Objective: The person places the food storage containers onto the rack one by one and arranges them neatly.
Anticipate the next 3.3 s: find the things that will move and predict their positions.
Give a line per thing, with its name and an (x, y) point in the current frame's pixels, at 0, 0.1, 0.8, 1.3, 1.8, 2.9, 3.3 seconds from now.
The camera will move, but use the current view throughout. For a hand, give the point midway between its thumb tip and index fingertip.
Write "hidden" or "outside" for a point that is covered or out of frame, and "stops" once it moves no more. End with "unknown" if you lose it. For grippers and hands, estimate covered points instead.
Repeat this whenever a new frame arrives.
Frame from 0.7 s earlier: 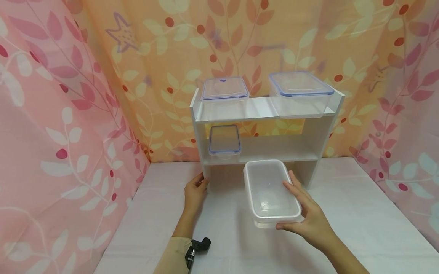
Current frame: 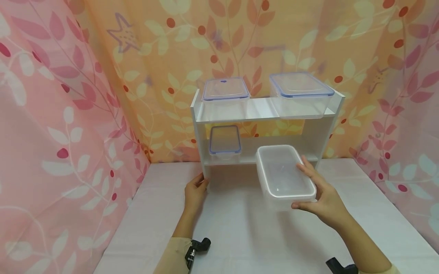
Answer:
clear container with white lid: (285, 177) (287, 173) (293, 162) (291, 158) (290, 153) (288, 146) (288, 144)
right hand: (296, 187) (298, 184) (304, 168) (302, 162) (300, 155) (296, 145) (295, 143)

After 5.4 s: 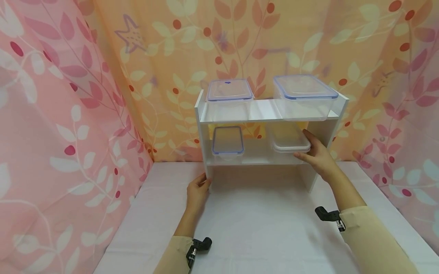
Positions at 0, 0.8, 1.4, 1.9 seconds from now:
right hand: (301, 142) (310, 150) (310, 157) (310, 166)

